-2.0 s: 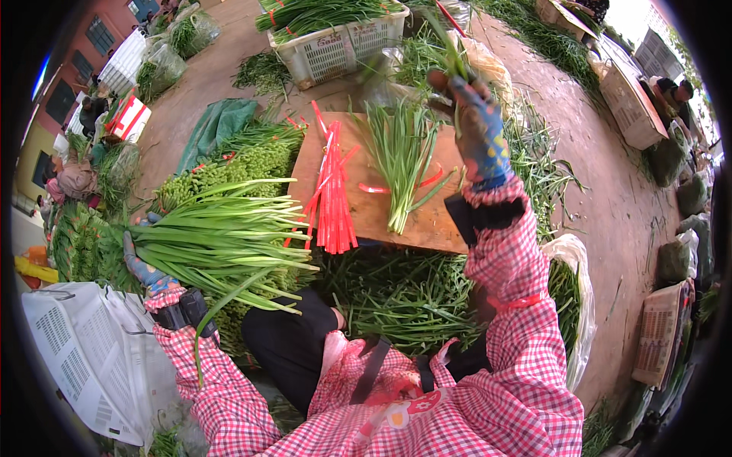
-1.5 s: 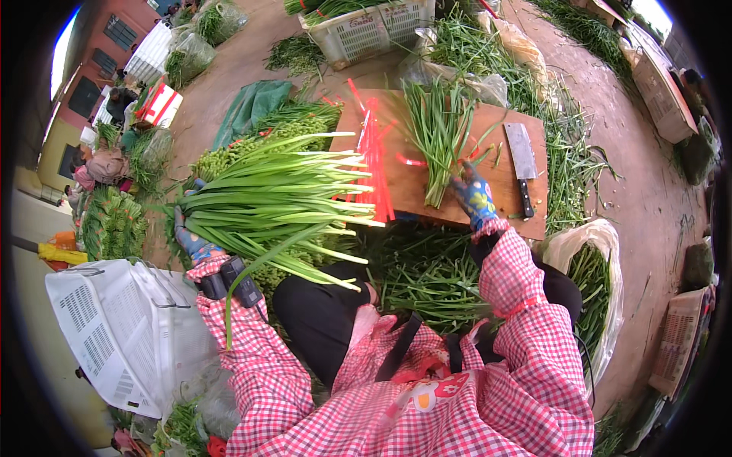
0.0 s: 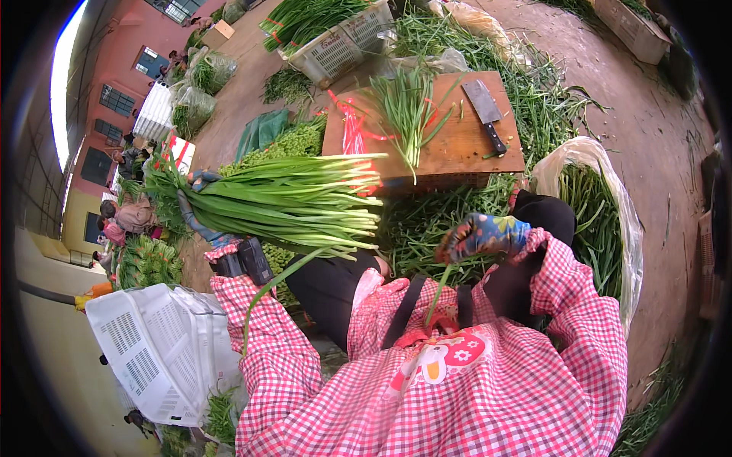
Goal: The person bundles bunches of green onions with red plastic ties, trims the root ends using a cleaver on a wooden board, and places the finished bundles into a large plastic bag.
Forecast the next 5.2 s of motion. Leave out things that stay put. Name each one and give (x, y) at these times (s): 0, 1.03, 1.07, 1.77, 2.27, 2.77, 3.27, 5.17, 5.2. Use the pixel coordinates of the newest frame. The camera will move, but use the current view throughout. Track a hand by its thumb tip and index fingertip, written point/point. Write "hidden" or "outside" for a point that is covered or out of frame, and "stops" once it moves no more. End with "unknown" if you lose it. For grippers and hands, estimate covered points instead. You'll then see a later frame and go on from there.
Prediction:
bunch of long green onions: (272, 200) (268, 237) (267, 238) (261, 302) hidden hidden hidden (271, 198) (272, 193)
left hand: (180, 189)/(189, 177) (168, 227)/(174, 230) (169, 226)/(173, 231) (173, 315)/(183, 320) unknown
right hand: (455, 258)/(448, 255) (442, 236)/(438, 241) (454, 239)/(449, 241) (404, 245)/(394, 225) (404, 243)/(390, 244) (458, 252)/(448, 248) (406, 251)/(391, 243) (419, 236)/(412, 244) (427, 234)/(420, 242)

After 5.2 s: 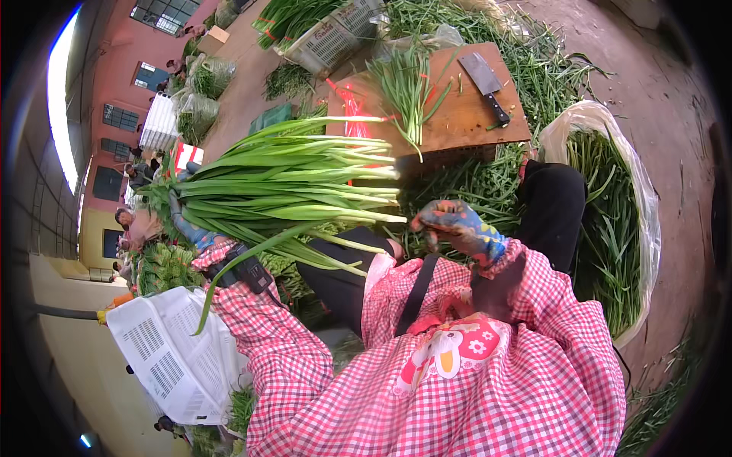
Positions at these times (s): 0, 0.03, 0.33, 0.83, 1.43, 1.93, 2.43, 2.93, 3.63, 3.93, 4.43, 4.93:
bunch of long green onions: (272, 185) (273, 180) (280, 182) (269, 178) (269, 166) (273, 165) (290, 154) (305, 164) (281, 168) (278, 169) (281, 177) (277, 183)
left hand: (171, 188)/(177, 170) (173, 189)/(180, 171) (177, 181)/(183, 169) (185, 164)/(197, 149) (195, 155)/(205, 143) (199, 151)/(211, 141) (205, 143)/(217, 132) (219, 153)/(231, 137) (199, 178)/(207, 160) (196, 185)/(204, 167) (200, 192)/(206, 174) (194, 191)/(201, 173)
right hand: (424, 211)/(418, 220) (432, 209)/(426, 218) (437, 173)/(405, 166) (451, 153)/(445, 149) (442, 244)/(443, 239) (392, 211)/(379, 189) (408, 165)/(401, 158) (394, 168)/(392, 171) (481, 232)/(467, 223) (399, 191)/(385, 182) (427, 230)/(419, 247) (400, 169)/(382, 168)

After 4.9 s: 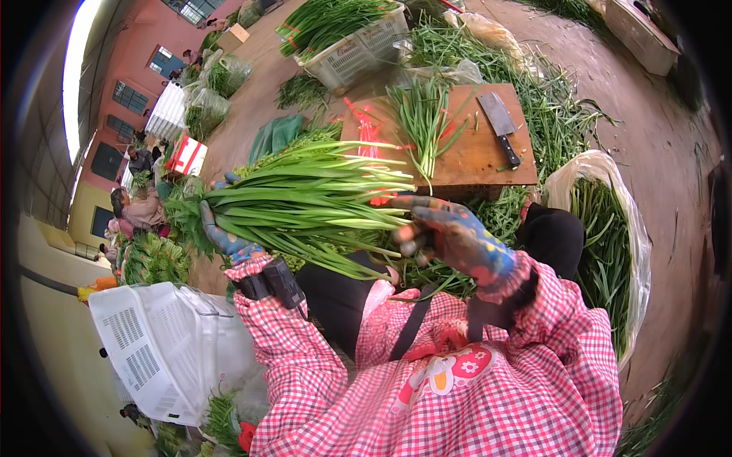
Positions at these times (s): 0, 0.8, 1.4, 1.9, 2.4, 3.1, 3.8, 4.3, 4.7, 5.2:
bunch of long green onions: (288, 203) (296, 209) (303, 217) (303, 228) (270, 210) (401, 126) (485, 141) (423, 117) (424, 134) (419, 124)
left hand: (202, 199)/(212, 182) (204, 190)/(216, 173) (204, 194)/(214, 179) (200, 187)/(216, 170) (192, 169)/(211, 153) (393, 108)/(398, 93) (372, 148)/(377, 151) (397, 152)/(399, 158) (393, 148)/(396, 153) (390, 149)/(392, 159)
right hand: (419, 209)/(400, 205) (439, 236)/(430, 251) (437, 208)/(426, 206) (411, 227)/(386, 207) (486, 269)/(475, 242) (421, 204)/(396, 157) (498, 108)/(475, 98) (419, 93)/(415, 99) (415, 105)/(415, 102) (431, 122)/(430, 120)

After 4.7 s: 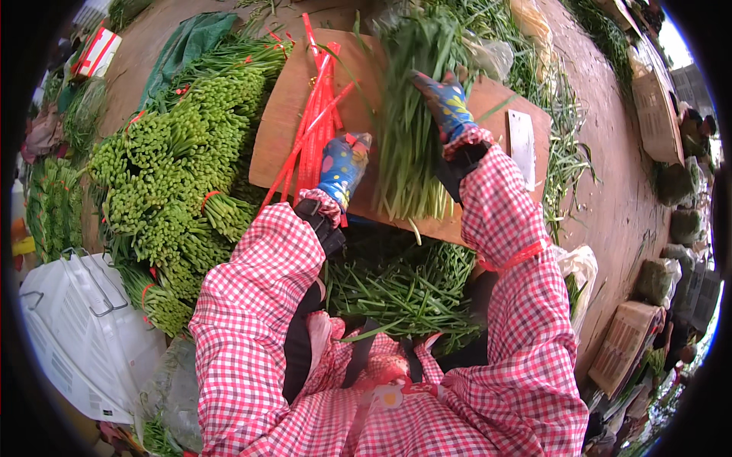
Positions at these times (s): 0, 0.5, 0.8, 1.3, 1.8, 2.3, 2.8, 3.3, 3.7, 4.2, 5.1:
bunch of leafy green onions: hidden hidden hidden hidden hidden hidden (553, 335) (509, 269) (497, 258) (490, 259) (522, 297)
single green onion stalk: hidden (417, 222) (408, 208) (371, 311) outside hidden hidden hidden hidden hidden hidden
left hand: (367, 132)/(367, 138) (359, 125)/(355, 142) (358, 134)/(356, 150) (360, 128)/(361, 143) (360, 127)/(362, 141) (352, 109)/(357, 104) (325, 134)/(333, 111) (563, 287)/(571, 260) (549, 292)/(554, 274) (533, 277)/(534, 264) (525, 291)/(526, 267)
right hand: (421, 75)/(420, 67) (463, 152)/(457, 139) (407, 226)/(411, 226) (418, 362)/(410, 361) (608, 193)/(574, 166) (437, 267)/(440, 237) (510, 400)/(510, 386) (479, 298)/(502, 297) (471, 286)/(495, 286) (467, 281)/(473, 280) (501, 334)/(503, 321)

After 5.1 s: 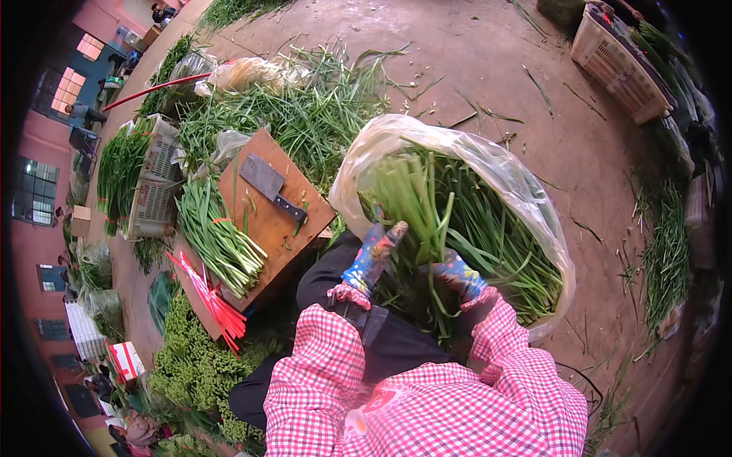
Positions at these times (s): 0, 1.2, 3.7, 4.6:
bunch of leafy green onions: (414, 217) (353, 218) (338, 261) (216, 166)
left hand: (386, 220)/(376, 203) (346, 239)/(359, 224) (310, 385)/(327, 372) (197, 243)/(188, 207)
right hand: (423, 265)/(418, 253) (371, 274)/(379, 225) (350, 223)/(326, 224) (219, 216)/(200, 200)

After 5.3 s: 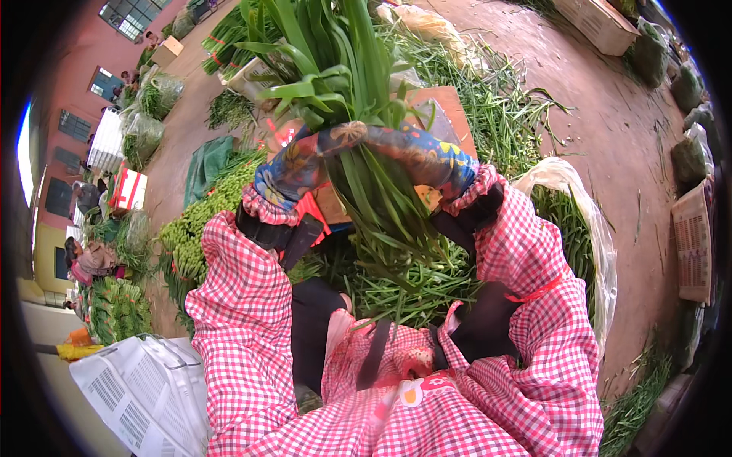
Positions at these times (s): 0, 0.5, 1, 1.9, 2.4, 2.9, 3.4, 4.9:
bunch of leafy green onions: (360, 143) (248, 248) (248, 277) (254, 262) (246, 268) (216, 252) (215, 244) (240, 177)
left hand: (304, 142)/(351, 121) (199, 214)/(216, 205) (177, 266)/(191, 251) (173, 269)/(180, 254) (168, 275)/(174, 255) (164, 241)/(144, 193) (127, 225)/(124, 177) (154, 227)/(165, 210)
right hand: (375, 155)/(347, 134) (365, 253)/(357, 237) (372, 289)/(352, 267) (357, 280)/(354, 270) (393, 282)/(383, 259) (410, 184)/(393, 169) (510, 229)/(489, 220) (386, 274)/(379, 280)

